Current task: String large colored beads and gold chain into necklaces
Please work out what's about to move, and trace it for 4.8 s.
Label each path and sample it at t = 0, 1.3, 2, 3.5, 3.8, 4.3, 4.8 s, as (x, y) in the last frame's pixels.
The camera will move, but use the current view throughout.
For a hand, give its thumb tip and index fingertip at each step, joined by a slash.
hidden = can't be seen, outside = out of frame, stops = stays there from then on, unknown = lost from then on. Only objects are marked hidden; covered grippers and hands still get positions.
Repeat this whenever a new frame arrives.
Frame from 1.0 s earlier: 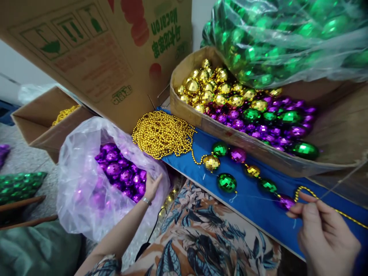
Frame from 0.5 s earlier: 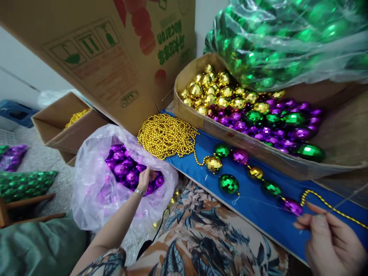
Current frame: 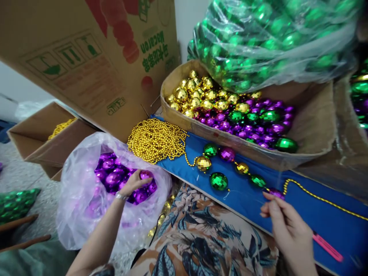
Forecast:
large purple faceted bead: (146, 177) (205, 173) (202, 173) (218, 191) (222, 195) (228, 195) (231, 192)
long threading needle: hidden (237, 196) (230, 194) (232, 203) (232, 205) (215, 178) (219, 175)
left hand: (151, 181)/(148, 172) (201, 167)/(206, 166) (200, 163)/(211, 168) (218, 195)/(221, 178) (222, 202)/(225, 182) (192, 140)/(194, 139) (203, 145)/(203, 144)
right hand: (268, 205)/(264, 196) (258, 220)/(248, 209) (254, 218)/(245, 209) (244, 216)/(236, 211) (241, 216)/(234, 211) (248, 214)/(239, 212) (250, 211)/(241, 211)

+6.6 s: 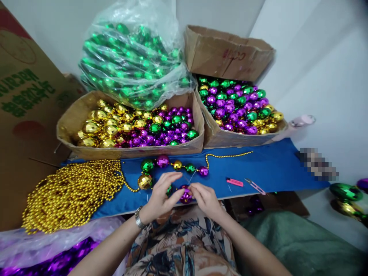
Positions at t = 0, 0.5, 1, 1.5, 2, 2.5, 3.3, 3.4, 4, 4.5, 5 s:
large purple faceted bead: (185, 195) (183, 188) (181, 182) (180, 177) stops
gold faceted bead: hidden hidden hidden hidden (233, 114) (204, 125) (201, 141) (200, 141) (189, 148) (184, 157) (184, 164)
long threading needle: (191, 179) (289, 150) (286, 138) (256, 138) (244, 143) (210, 149) (207, 156) (206, 157) (199, 163) (195, 171) (194, 175)
left hand: (184, 193)/(186, 179) (187, 191)/(188, 188) (189, 180)/(191, 173) (227, 123)/(225, 121) (238, 116)/(236, 110) (203, 122)/(203, 121) (207, 146)/(199, 134) (205, 147)/(197, 135) (195, 153)/(186, 143) (186, 156)/(182, 150) (187, 165)/(184, 156)
right hand: (192, 189)/(186, 189) (278, 157)/(271, 153) (272, 153)/(265, 150) (254, 152)/(244, 152) (247, 156)/(236, 156) (222, 164)/(214, 162) (216, 166)/(208, 163) (215, 166)/(207, 163) (208, 170)/(202, 168) (205, 177)/(199, 175) (202, 181)/(196, 179)

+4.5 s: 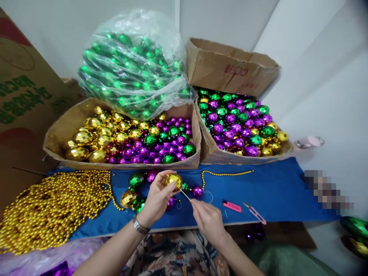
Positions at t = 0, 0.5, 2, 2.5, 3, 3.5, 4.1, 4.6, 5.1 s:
gold faceted bead: (174, 182) (173, 190) (173, 206) (180, 204) hidden hidden hidden (185, 198) (185, 198)
long threading needle: (186, 195) (185, 201) (162, 194) (173, 198) hidden hidden (299, 173) (258, 172) (238, 177)
left hand: (175, 182)/(172, 173) (175, 193)/(173, 180) (152, 188)/(154, 183) (173, 198)/(172, 198) (183, 199)/(185, 198) (205, 230)/(207, 216) (189, 206)/(190, 203) (218, 142)/(217, 142) (176, 149)/(173, 149)
right hand: (196, 206)/(190, 202) (192, 210)/(186, 206) (186, 215)/(181, 219) (189, 210)/(187, 211) (190, 204)/(184, 199) (211, 207)/(202, 203) (279, 188)/(269, 185) (258, 189)/(246, 185) (243, 195)/(235, 190)

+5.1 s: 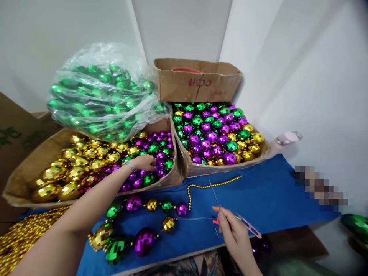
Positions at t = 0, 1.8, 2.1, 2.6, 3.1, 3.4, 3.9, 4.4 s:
green faceted bead: hidden (160, 139) (144, 152) (141, 180) (138, 185) (138, 189) (142, 206) (158, 220)
long threading needle: (214, 193) (186, 187) (170, 189) (160, 202) (159, 209) (158, 209) (162, 216) (150, 206)
left hand: (154, 168)/(152, 169) (165, 142)/(163, 136) (141, 148)/(146, 149) (134, 171)/(144, 171) (130, 178)/(144, 178) (129, 179)/(142, 181) (135, 200)/(146, 191) (99, 209)/(104, 206)
right hand: (220, 215)/(213, 208) (192, 202)/(187, 200) (179, 209)/(172, 201) (173, 223)/(166, 217) (171, 229)/(164, 221) (171, 230)/(163, 225) (168, 229)/(162, 227) (168, 236)/(164, 234)

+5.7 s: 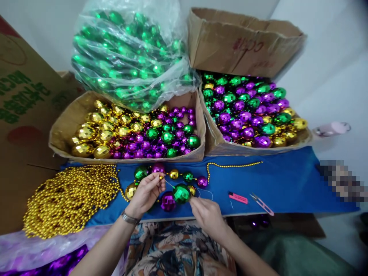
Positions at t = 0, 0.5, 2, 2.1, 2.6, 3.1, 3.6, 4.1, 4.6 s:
green faceted bead: (181, 194) (192, 200) (209, 195) stops
smaller purple faceted bead: hidden hidden (181, 128) (178, 130) (172, 164) (180, 175) (193, 183) (210, 186) (204, 183)
long threading needle: (170, 184) (182, 193) (196, 176) (198, 179) (190, 183) (194, 187) (185, 172) (232, 174) (274, 167)
left hand: (160, 177)/(163, 176) (178, 191)/(179, 188) (189, 134)/(186, 129) (186, 129)/(186, 123) (171, 161)/(171, 160) (187, 179)/(182, 164) (194, 183)/(194, 170) (227, 178)/(223, 185) (230, 181)/(224, 184)
right hand: (194, 203)/(190, 206) (202, 207)/(198, 208) (211, 195)/(202, 189) (211, 198)/(204, 191) (206, 202)/(198, 194) (203, 200)/(196, 193) (204, 196)/(199, 192) (230, 176)/(226, 170) (311, 160)/(294, 162)

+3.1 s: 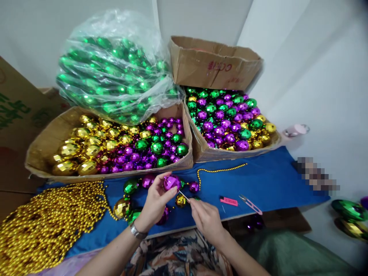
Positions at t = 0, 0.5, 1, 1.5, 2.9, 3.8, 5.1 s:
smaller purple faceted bead: (171, 184) (185, 192) (201, 193) (195, 191) (203, 191) stops
long threading needle: (184, 195) (175, 181) (217, 178) (252, 168) (268, 181) hidden hidden
short gold bead chain: (219, 170) (219, 170) (219, 170) (219, 170) (219, 170) (219, 170) (201, 179)
left hand: (176, 187)/(170, 173) (183, 191)/(182, 178) (213, 182)/(211, 189) (216, 185)/(212, 188) (217, 165)/(214, 166) (207, 157)/(201, 159) (205, 173)/(204, 176)
right hand: (194, 207)/(186, 201) (194, 203)/(189, 200) (216, 180)/(212, 174) (278, 159)/(267, 162) (292, 171)/(282, 176) (245, 164)/(247, 162) (201, 167)/(195, 164)

